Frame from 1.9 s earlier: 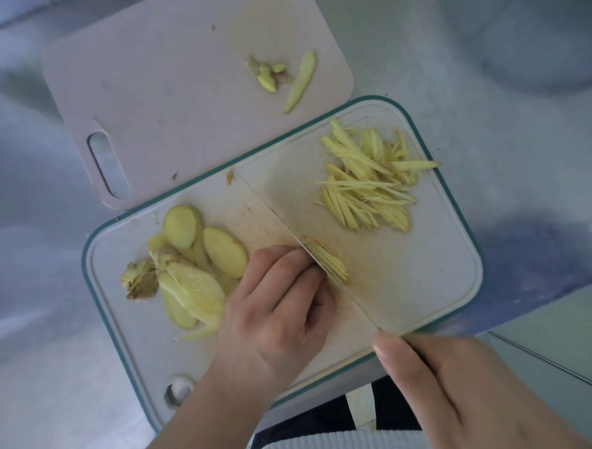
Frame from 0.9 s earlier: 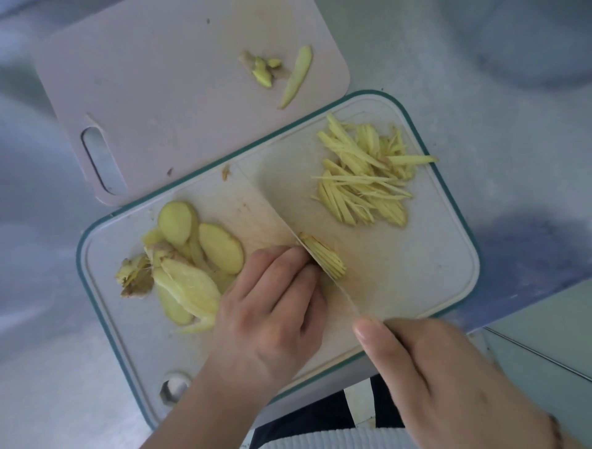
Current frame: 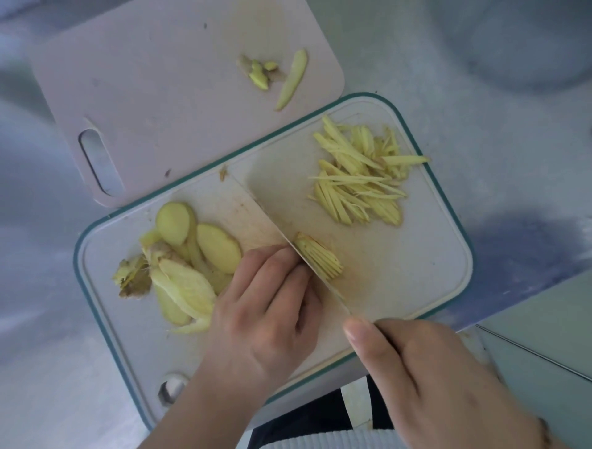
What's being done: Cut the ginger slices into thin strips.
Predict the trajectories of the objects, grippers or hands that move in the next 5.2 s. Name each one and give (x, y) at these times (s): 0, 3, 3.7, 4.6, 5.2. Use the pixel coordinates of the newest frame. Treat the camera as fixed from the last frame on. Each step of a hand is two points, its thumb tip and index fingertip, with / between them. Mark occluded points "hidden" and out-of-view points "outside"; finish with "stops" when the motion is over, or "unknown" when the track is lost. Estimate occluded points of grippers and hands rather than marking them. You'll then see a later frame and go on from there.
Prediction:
kitchen knife: (320, 276) (313, 299) (388, 219) (386, 255) (409, 262)
left hand: (294, 266)/(297, 265) (278, 285)/(287, 311) (255, 281)/(279, 285) (230, 248)/(225, 216) (136, 260)/(139, 252)
right hand: (395, 358)/(361, 355) (369, 355)/(360, 386) (426, 235)/(478, 297) (425, 261)/(507, 315) (457, 276)/(524, 334)

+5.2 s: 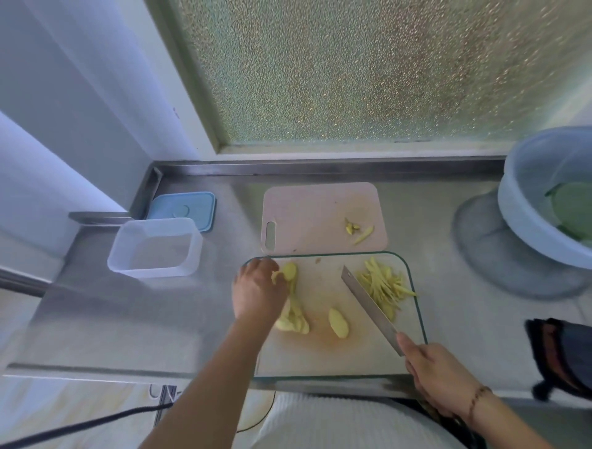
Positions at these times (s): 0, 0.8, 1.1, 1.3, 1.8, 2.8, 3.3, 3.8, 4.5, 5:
kitchen knife: (381, 320) (372, 314) (371, 313) (370, 312) (370, 314) (374, 318) stops
thin ginger slice: hidden hidden hidden hidden (287, 292) (335, 312) (339, 314) (321, 315) stops
left hand: (275, 277)/(276, 275) (265, 286)/(274, 292) (266, 294)/(264, 306) (273, 293)/(274, 290) (276, 288)/(285, 275) (330, 313)/(336, 295) (328, 316)/(340, 287) (308, 300)/(328, 292) (313, 306)/(319, 294) (315, 303)/(321, 294)
right hand: (396, 331)/(421, 374) (387, 324)/(415, 363) (385, 325)/(412, 364) (385, 324)/(410, 364) (385, 326)/(410, 365) (389, 327)/(414, 369) (389, 328)/(416, 370) stops

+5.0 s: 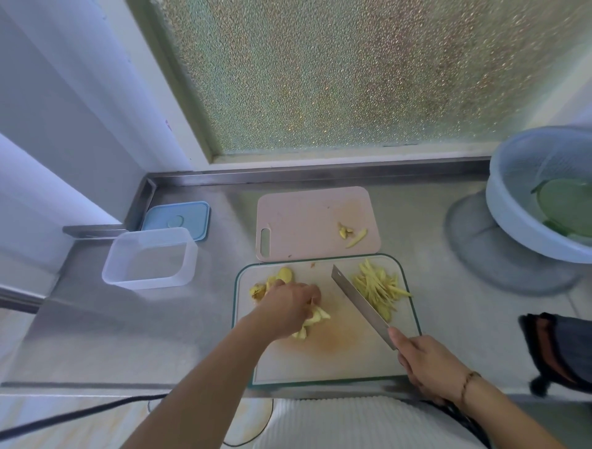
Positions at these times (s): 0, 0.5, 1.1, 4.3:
kitchen knife: (372, 316) (381, 326) (380, 328) hidden
thin ginger slice: (319, 315) (345, 324) (341, 322) hidden
left hand: (311, 307)/(317, 298) (345, 319)/(336, 306) (351, 324)/(329, 333) unknown
right hand: (388, 325)/(414, 366) (400, 336)/(423, 375) (398, 340)/(423, 381) unknown

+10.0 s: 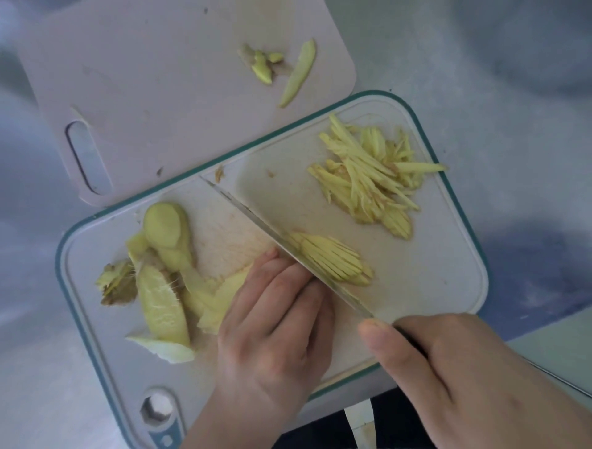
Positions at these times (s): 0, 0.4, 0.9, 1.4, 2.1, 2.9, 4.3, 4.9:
kitchen knife: (324, 278) (327, 283) (319, 281) (361, 338) (403, 266) (414, 282) (402, 210) (393, 229)
bunch of long ginger strips: (331, 258) (331, 258) (331, 258) (333, 259) (357, 187) hidden hidden hidden
pointed ginger slice: hidden hidden hidden hidden (268, 193) (222, 335) stops
left hand: (312, 278)/(313, 283) (315, 277)/(316, 280) (314, 279)/(313, 283) (259, 286)/(265, 287) (265, 226)/(250, 190) (144, 225)/(144, 200) (234, 237)/(216, 221) (161, 301)/(149, 297)
right hand: (404, 345)/(362, 342) (406, 348)/(391, 360) (402, 378)/(362, 349) (466, 415)/(417, 398) (448, 289)/(521, 368) (472, 319)/(523, 348) (471, 271)/(511, 327) (454, 287)/(499, 348)

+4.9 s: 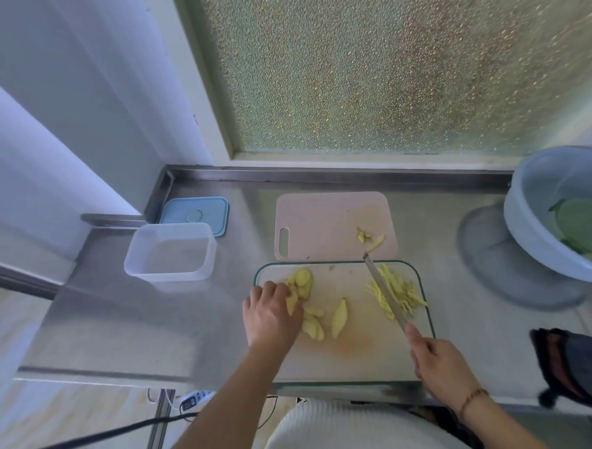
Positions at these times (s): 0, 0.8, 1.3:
small ginger slice: hidden (319, 287) (344, 308)
left hand: (298, 303)/(289, 302) (309, 293)/(310, 293) (339, 315)/(336, 301)

